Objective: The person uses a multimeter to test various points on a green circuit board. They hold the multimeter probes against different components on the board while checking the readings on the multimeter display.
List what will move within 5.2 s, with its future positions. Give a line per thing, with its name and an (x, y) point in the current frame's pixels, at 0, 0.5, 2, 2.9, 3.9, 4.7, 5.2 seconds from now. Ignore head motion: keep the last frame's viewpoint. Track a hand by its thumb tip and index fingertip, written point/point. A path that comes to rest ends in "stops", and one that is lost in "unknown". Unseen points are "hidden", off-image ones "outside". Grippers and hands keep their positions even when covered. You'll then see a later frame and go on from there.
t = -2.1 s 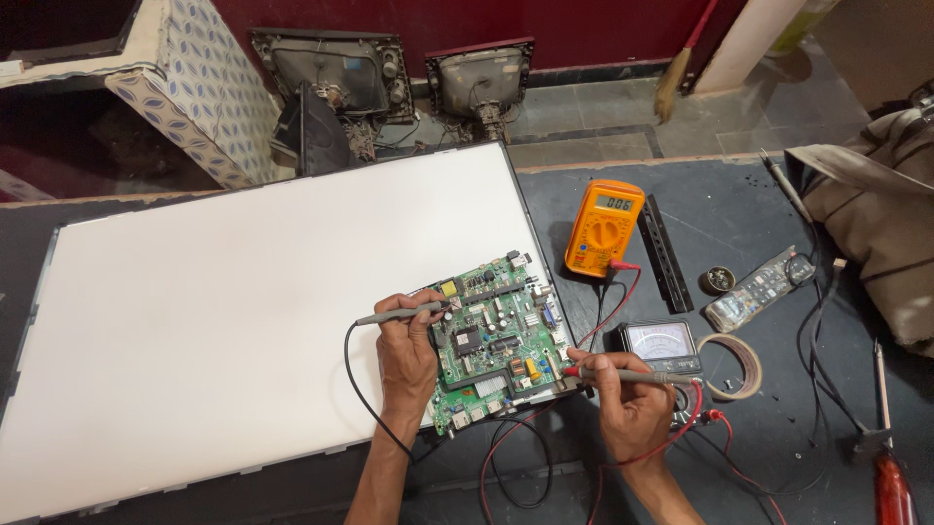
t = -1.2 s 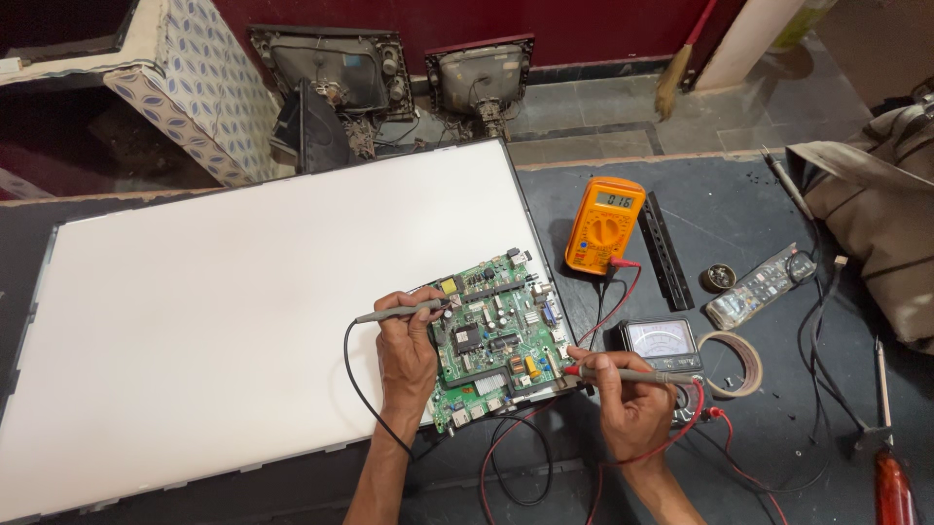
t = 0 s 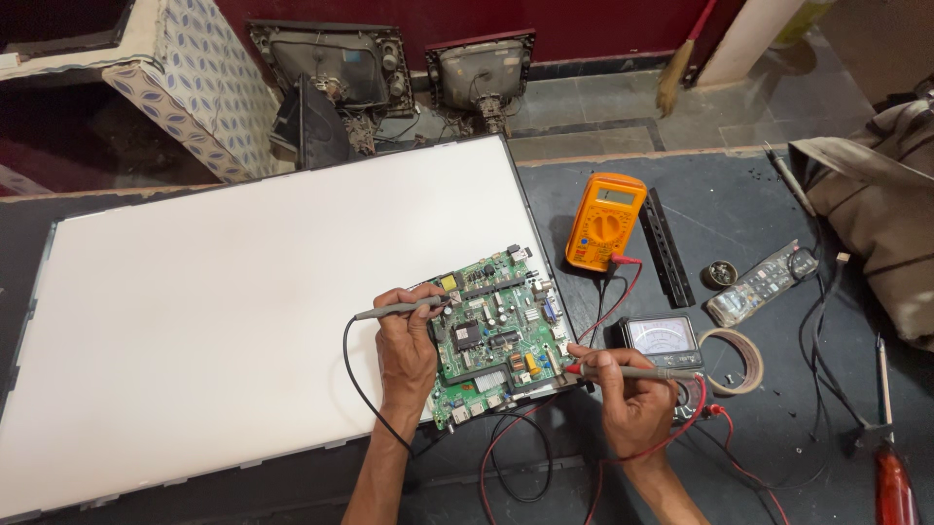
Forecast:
grey multimeter probe with black lead: (401, 306) (401, 307) (400, 310) (403, 322) (409, 333) stops
grey multimeter probe with red tip and red lead: (630, 372) (630, 371) (636, 378) (600, 374) (592, 389) stops
left hand: (423, 300)/(416, 297) (423, 300)/(416, 296) (423, 302)/(415, 300) (425, 314)/(419, 309) (431, 323)/(424, 320) stops
right hand: (604, 352)/(587, 362) (605, 351)/(588, 363) (612, 357)/(599, 358) (570, 355)/(566, 345) (568, 364)/(562, 355) stops

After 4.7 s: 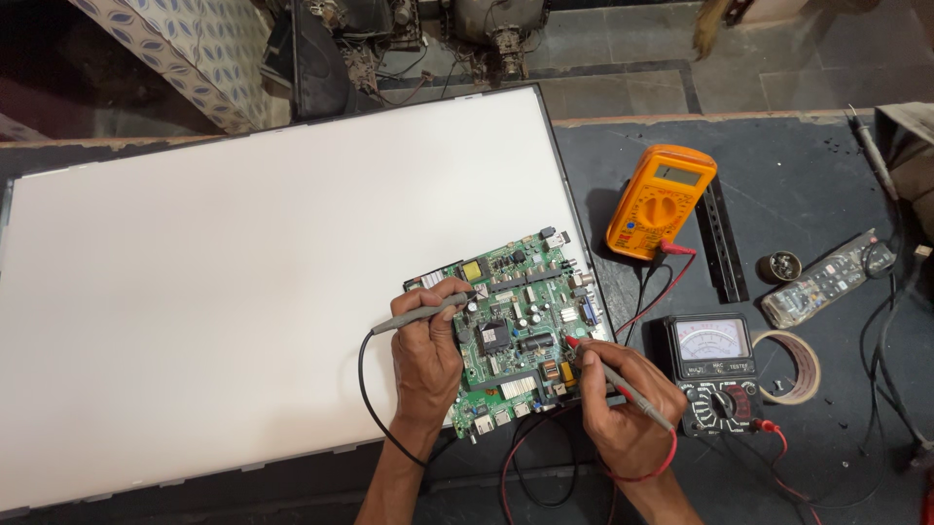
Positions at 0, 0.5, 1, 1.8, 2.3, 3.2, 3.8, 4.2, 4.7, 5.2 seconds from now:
grey multimeter probe with black lead: (420, 312) (420, 311) (421, 312) (419, 312) (419, 312) (441, 300) (515, 293) stops
grey multimeter probe with red tip and red lead: (617, 382) (613, 380) (611, 382) (621, 383) (620, 383) (598, 372) stops
left hand: (446, 302)/(438, 298) (447, 302)/(439, 298) (447, 301)/(439, 297) (446, 302)/(438, 298) (446, 302)/(438, 298) (468, 300)/(469, 291) (531, 305)/(528, 290) (527, 308)/(527, 294) stops

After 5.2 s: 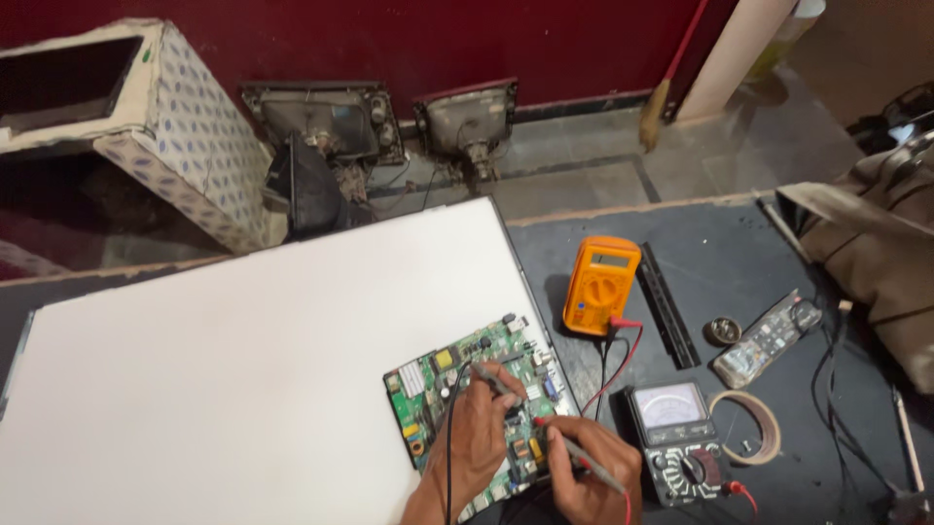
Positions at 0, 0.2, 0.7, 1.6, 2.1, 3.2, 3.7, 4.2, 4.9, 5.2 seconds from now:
grey multimeter probe with black lead: (498, 384) (497, 382) (497, 374) (497, 375) (496, 374) (511, 368) (516, 368) (520, 366) (531, 371) (379, 405)
grey multimeter probe with red tip and red lead: (581, 455) (577, 451) (577, 448) (579, 451) (577, 450) (570, 458) (569, 460) (568, 461) (560, 464) (682, 474)
left hand: (503, 393)/(507, 384) (504, 391)/(507, 385) (505, 386)/(507, 379) (507, 386)/(507, 373) (505, 386)/(507, 373) (517, 389)/(522, 370) (519, 396)/(521, 367) (519, 393)/(522, 362) (530, 398)/(524, 366) (416, 407)/(423, 398)
right hand: (555, 428)/(552, 422) (553, 426)/(550, 421) (552, 424)/(551, 417) (554, 426)/(553, 419) (552, 426)/(552, 418) (548, 432)/(547, 425) (546, 433)/(545, 426) (545, 434)/(544, 427) (540, 433)/(543, 424) (658, 445)/(649, 432)

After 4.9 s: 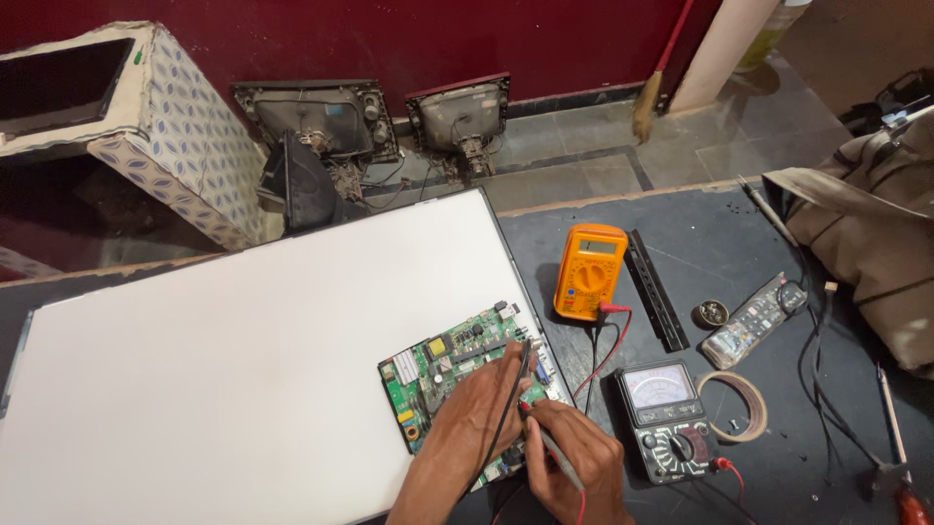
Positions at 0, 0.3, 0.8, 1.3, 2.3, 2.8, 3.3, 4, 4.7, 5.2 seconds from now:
grey multimeter probe with black lead: (525, 360) (376, 395) (377, 524) (417, 426) (443, 402) (431, 401) (457, 391) (451, 396) (464, 401) (475, 399)
grey multimeter probe with red tip and red lead: (555, 449) (674, 455) outside (589, 440) (533, 439) (593, 412) (617, 422) (608, 431) (604, 454) (603, 454)
left hand: (525, 386)/(519, 355) (413, 397)/(419, 388) (404, 509)/(391, 503) (441, 415)/(435, 409) (465, 396)/(458, 386) (456, 394)/(449, 384) (481, 384)/(473, 376) (477, 392)/(468, 383) (491, 397)/(484, 393) (505, 399)/(495, 394)
right hand: (535, 420)/(537, 411) (650, 428)/(641, 415) (617, 497)/(613, 486) (567, 424)/(565, 404) (514, 424)/(511, 399) (569, 397)/(572, 371) (591, 401)/(586, 385) (578, 415)/(578, 399) (565, 437)/(563, 430) (564, 435)/(563, 428)

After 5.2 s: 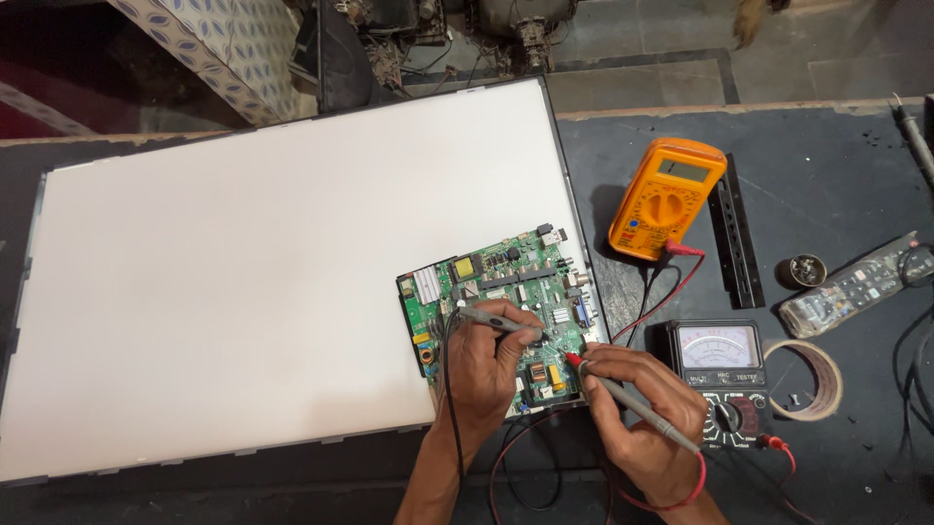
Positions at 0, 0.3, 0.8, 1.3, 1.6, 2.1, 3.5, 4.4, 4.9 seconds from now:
grey multimeter probe with red tip and red lead: (630, 401) (637, 403) (644, 402) (635, 400) (629, 399) (627, 397) (611, 398) stops

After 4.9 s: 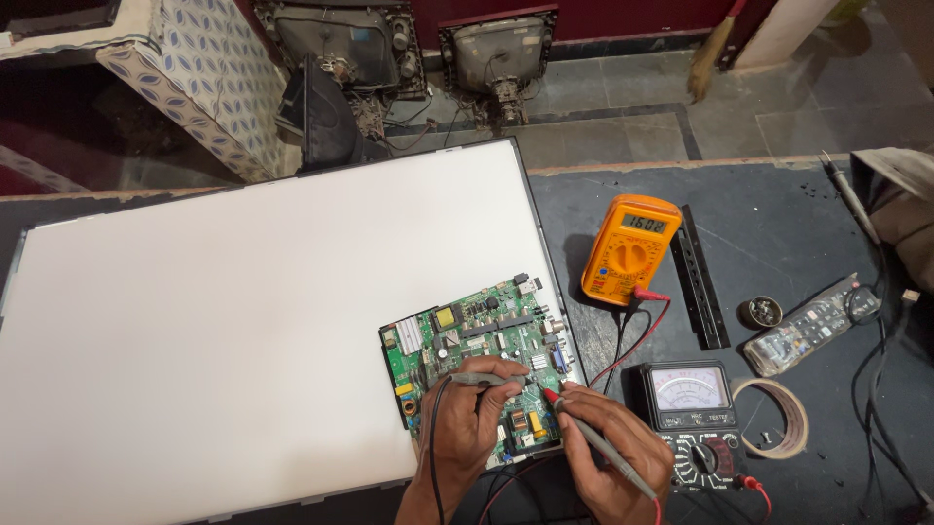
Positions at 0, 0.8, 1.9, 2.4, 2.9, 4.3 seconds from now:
grey multimeter probe with black lead: (486, 379) (485, 380) (482, 379) (481, 376) (480, 372) (497, 338)
grey multimeter probe with red tip and red lead: (598, 443) (594, 443) (555, 404) (555, 402) (556, 406) (581, 410)
left hand: (517, 379)/(505, 375) (513, 379)/(504, 376) (507, 373)/(500, 376) (507, 373)/(500, 375) (504, 370)/(505, 370) (514, 341)/(511, 336)
right hand: (566, 414)/(568, 403) (563, 416)/(564, 406) (531, 391)/(538, 381) (522, 389)/(536, 371) (542, 396)/(545, 385) (556, 388)/(562, 375)

